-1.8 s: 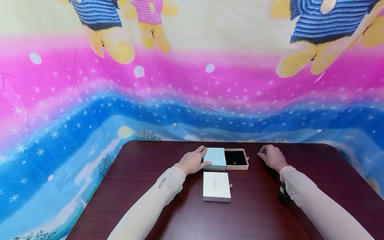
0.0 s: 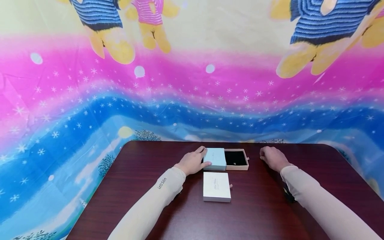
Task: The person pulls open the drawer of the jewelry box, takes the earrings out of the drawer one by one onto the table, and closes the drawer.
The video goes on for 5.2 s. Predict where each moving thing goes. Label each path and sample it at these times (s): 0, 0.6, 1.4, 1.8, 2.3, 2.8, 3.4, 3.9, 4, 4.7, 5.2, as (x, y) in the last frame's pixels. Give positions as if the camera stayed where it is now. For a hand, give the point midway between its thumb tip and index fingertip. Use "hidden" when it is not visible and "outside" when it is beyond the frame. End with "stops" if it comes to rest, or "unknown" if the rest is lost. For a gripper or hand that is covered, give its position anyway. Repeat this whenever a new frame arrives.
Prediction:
right hand: (264, 158) (264, 156) (265, 154) (265, 157) (267, 159) (267, 157) (269, 161) (268, 156) (267, 155) (256, 150) (248, 153)

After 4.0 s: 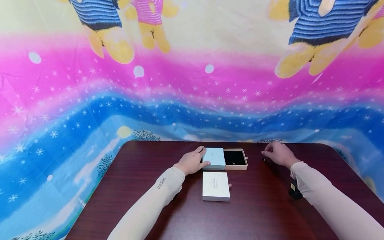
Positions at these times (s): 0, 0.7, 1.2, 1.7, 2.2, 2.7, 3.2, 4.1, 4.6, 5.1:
right hand: (266, 154) (255, 150) (247, 153) (241, 158) (238, 161) (237, 164) (237, 165) (239, 162) stops

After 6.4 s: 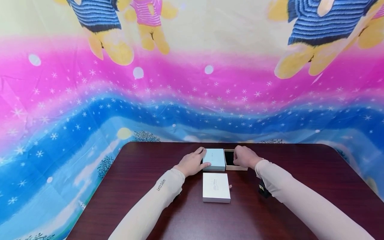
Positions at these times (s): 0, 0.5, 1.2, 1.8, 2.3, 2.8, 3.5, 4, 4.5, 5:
right hand: (240, 162) (242, 161) (244, 158) (246, 157) (251, 154) (258, 153) (267, 159) (270, 162) stops

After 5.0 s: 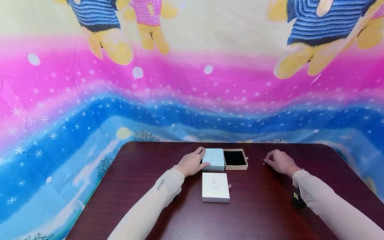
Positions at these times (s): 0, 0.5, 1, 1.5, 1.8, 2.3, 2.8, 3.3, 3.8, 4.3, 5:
right hand: (268, 163) (268, 165) (270, 165) (270, 165) (271, 165) (268, 164) (268, 161) (268, 160) (269, 154) (264, 153) (256, 156)

